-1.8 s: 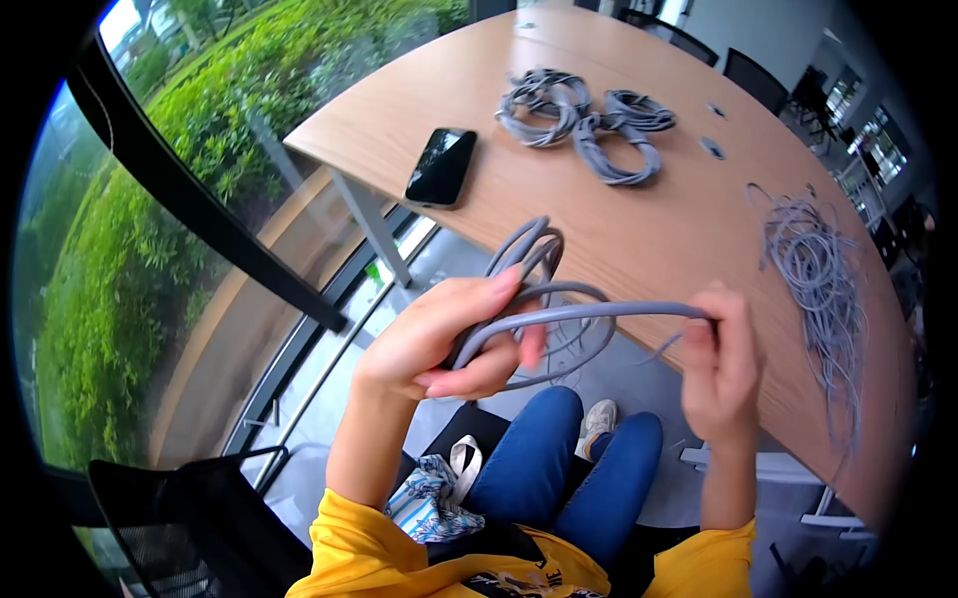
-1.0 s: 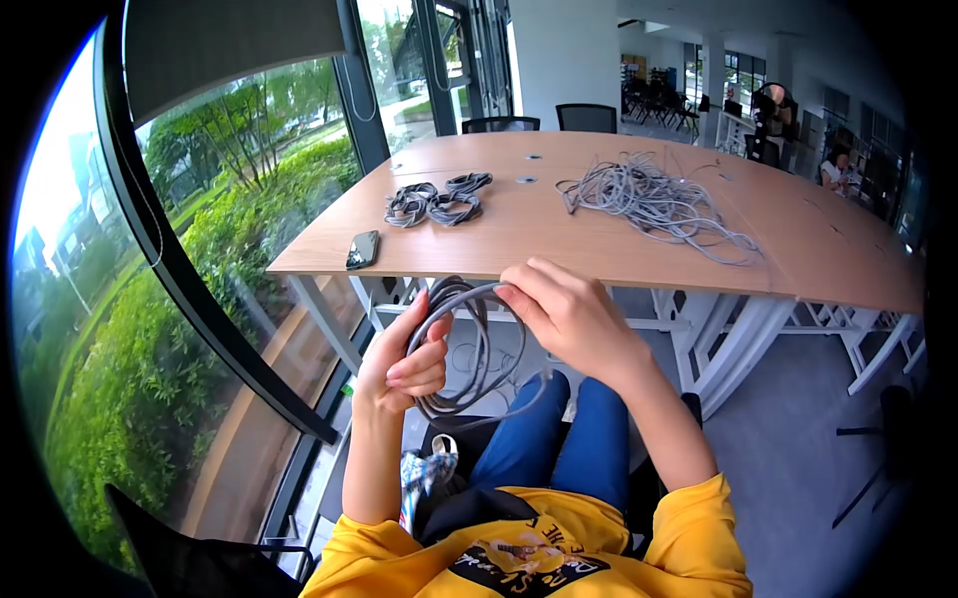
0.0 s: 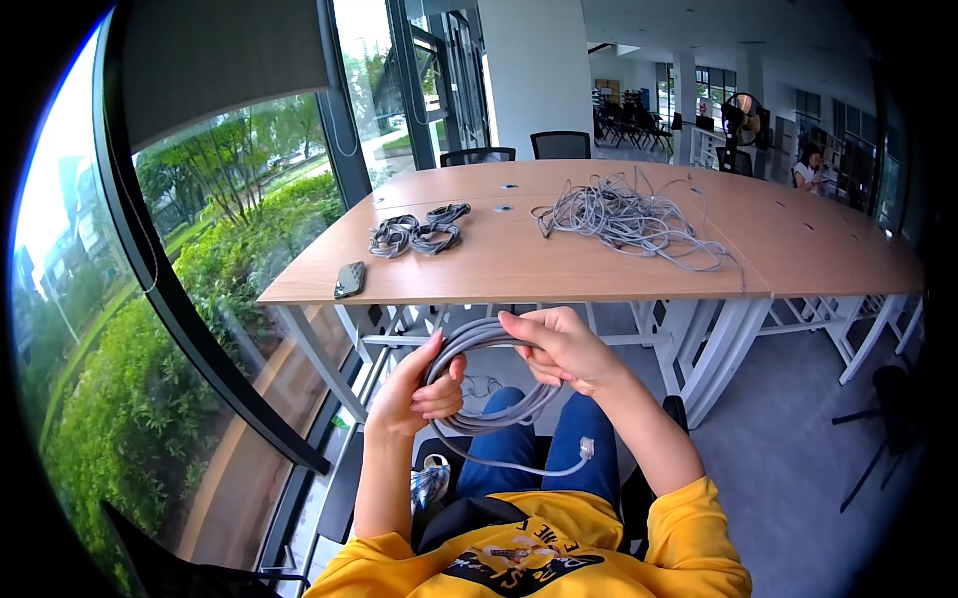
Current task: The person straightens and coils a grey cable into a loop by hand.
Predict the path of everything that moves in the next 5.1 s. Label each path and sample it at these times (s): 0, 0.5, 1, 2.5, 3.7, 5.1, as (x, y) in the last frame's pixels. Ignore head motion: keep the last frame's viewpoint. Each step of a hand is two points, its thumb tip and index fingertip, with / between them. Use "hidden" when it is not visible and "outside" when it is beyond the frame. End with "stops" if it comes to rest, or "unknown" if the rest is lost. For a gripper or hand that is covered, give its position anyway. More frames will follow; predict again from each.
grey cable: (476, 333) (485, 332) (482, 333) (387, 287) (397, 270) (431, 294)
left hand: (428, 331)/(453, 374) (443, 334)/(460, 374) (440, 335)/(457, 377) (294, 351)/(357, 287) (325, 324)/(346, 365) (408, 300)/(440, 327)
right hand: (512, 316)/(528, 353) (518, 318)/(532, 356) (519, 320)/(531, 359) (491, 248)/(504, 246) (514, 364)/(518, 357) (459, 330)/(450, 328)

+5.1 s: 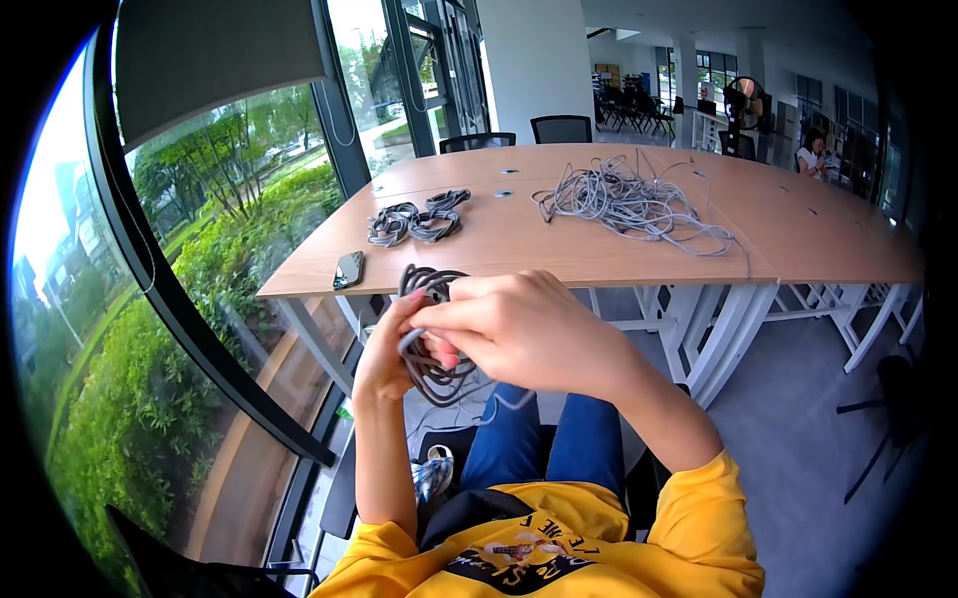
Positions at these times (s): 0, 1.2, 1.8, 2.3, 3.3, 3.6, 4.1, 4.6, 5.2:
grey cable: (425, 284) (431, 305) (444, 278) (466, 275) (471, 288) (475, 303) (481, 296) (483, 289) (484, 306)
left hand: (402, 290)/(436, 318) (377, 280)/(382, 325) (363, 302)/(380, 363) (393, 289)/(399, 329) (415, 315)/(446, 341) (417, 329)/(473, 356) (422, 322)/(501, 314) (435, 311)/(511, 308) (418, 315)/(472, 376)
right hand: (453, 322)/(443, 320) (507, 303)/(509, 309) (470, 305)/(487, 249) (488, 295)/(498, 313) (515, 265)/(513, 313) (519, 282)/(518, 326) (526, 292)/(519, 339) (528, 282)/(527, 329) (530, 281)/(539, 329)

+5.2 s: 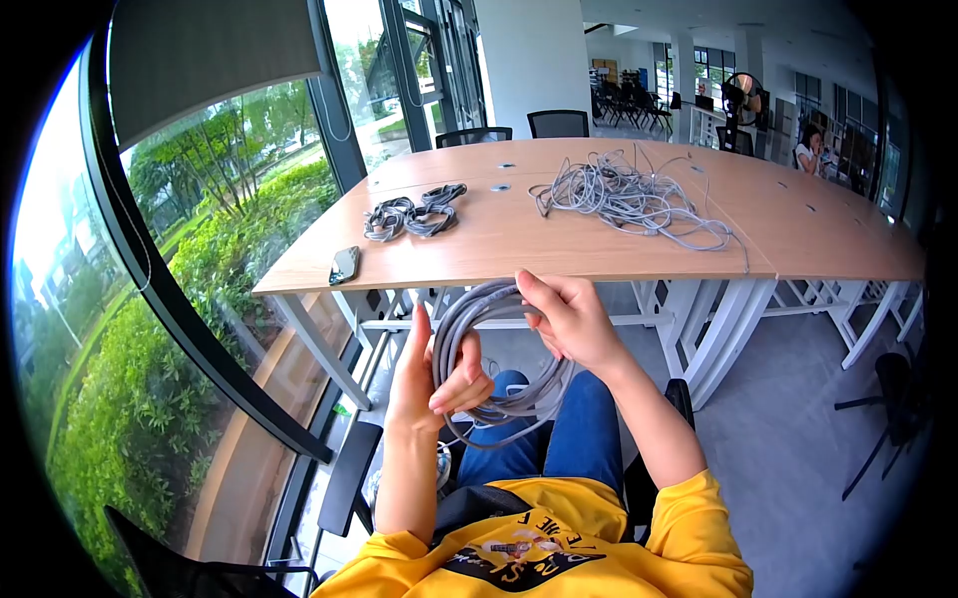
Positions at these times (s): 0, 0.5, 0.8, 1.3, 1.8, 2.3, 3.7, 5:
grey cable: (479, 300) (468, 304) (420, 276) (397, 267) (420, 270) (422, 272) (428, 300) (486, 310)
left hand: (413, 310)/(467, 372) (419, 329)/(509, 307) (306, 325)/(373, 258) (284, 311)/(340, 242) (343, 311)/(407, 272) (378, 310)/(430, 324) (479, 301)/(506, 313) (456, 304)/(470, 359)
right hand: (526, 275)/(536, 324) (522, 275)/(511, 327) (514, 296)/(485, 355) (554, 213)/(558, 228) (562, 214)/(571, 220) (507, 316)/(501, 291) (521, 383)/(506, 365) (486, 341)/(514, 314)

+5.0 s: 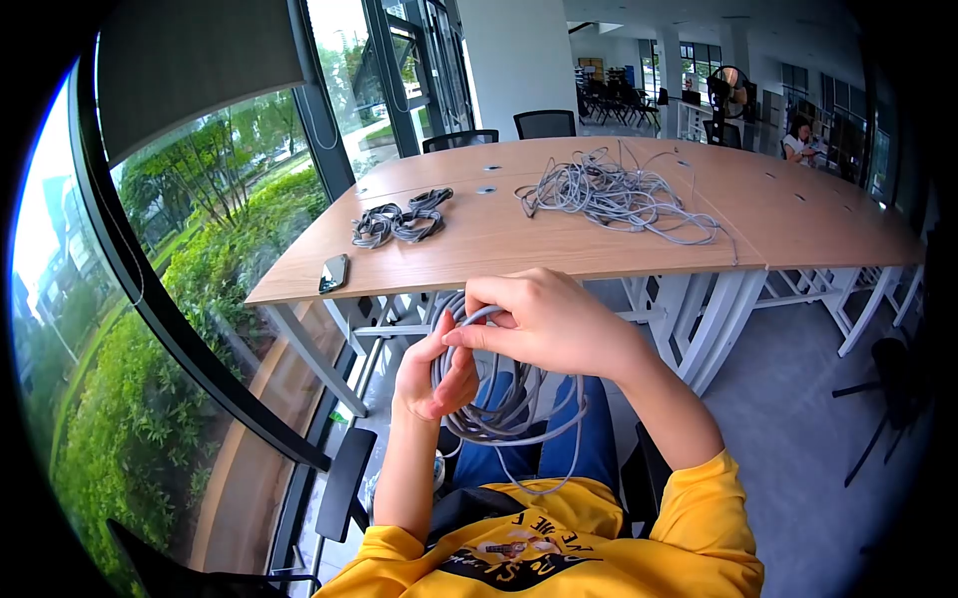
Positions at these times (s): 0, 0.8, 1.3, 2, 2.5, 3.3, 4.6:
grey cable: (464, 314) (469, 308) (478, 312) (491, 309) (489, 306) (482, 271) (481, 285)
left hand: (436, 309)/(450, 363) (438, 319)/(449, 350) (442, 299)/(461, 366) (466, 305)/(471, 361) (461, 299)/(472, 360) (429, 290)/(452, 354) (424, 296)/(440, 357)
right hand: (463, 344)/(491, 317) (501, 295)/(511, 336) (504, 291)/(537, 336) (491, 286)/(530, 309) (501, 289)/(518, 304) (528, 266)/(533, 309) (532, 277)/(508, 292)

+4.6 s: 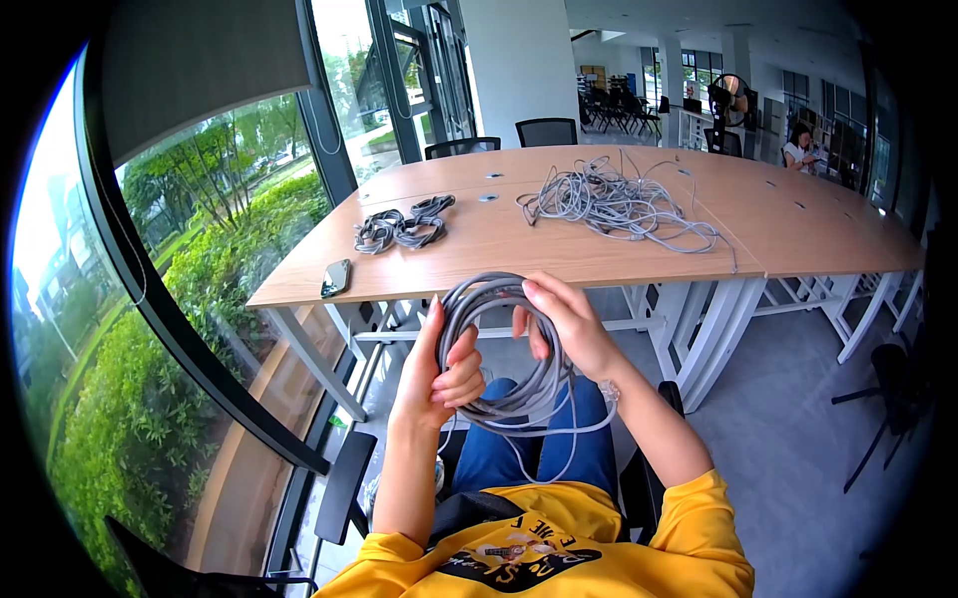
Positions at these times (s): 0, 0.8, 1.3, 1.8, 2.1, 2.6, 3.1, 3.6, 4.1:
grey cable: (484, 292) (479, 298) (485, 320) (479, 298) (475, 290) (492, 293) (490, 294) (485, 311) (436, 283)
left hand: (427, 301)/(443, 361) (427, 307)/(440, 368) (447, 310)/(464, 376) (416, 307)/(428, 369) (417, 302)/(433, 364) (446, 320)/(475, 391) (451, 313)/(498, 362) (475, 361)/(533, 326) (337, 334)/(387, 281)
right hand: (533, 285)/(510, 299) (522, 290)/(510, 301) (505, 304)/(510, 306) (505, 307)/(515, 305) (519, 287)/(514, 317) (521, 285)/(524, 305) (522, 287)/(531, 310) (530, 293)/(524, 326) (508, 342)/(506, 357)

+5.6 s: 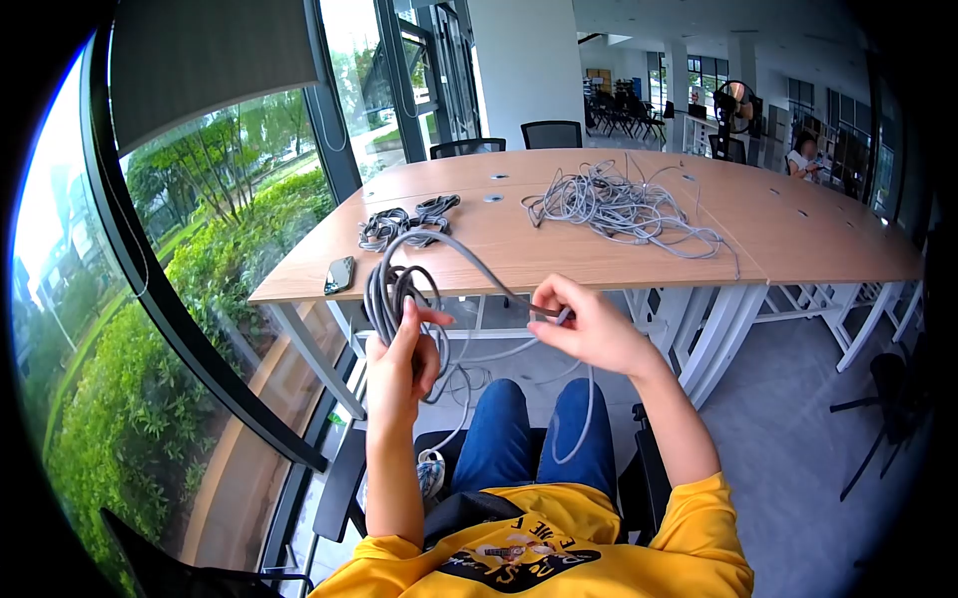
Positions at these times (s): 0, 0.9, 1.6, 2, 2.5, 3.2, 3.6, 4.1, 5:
grey cable: (397, 292) (404, 295) (444, 303) (417, 300) (386, 302) (395, 298) (401, 303) (412, 300) (357, 300)
left hand: (405, 304)/(444, 324) (445, 310)/(457, 319) (463, 305)/(486, 330) (449, 304)/(459, 329) (417, 297)/(427, 315) (426, 288)/(437, 299) (439, 297)/(449, 305) (449, 298)/(457, 313) (392, 300)/(399, 315)
right hand: (536, 328)/(542, 313) (523, 348)/(507, 351) (504, 350)/(513, 337) (511, 392)/(499, 386) (533, 374)/(545, 396) (514, 434)/(485, 464) (497, 454)/(458, 411) (508, 375)/(545, 301) (689, 276)/(669, 289)

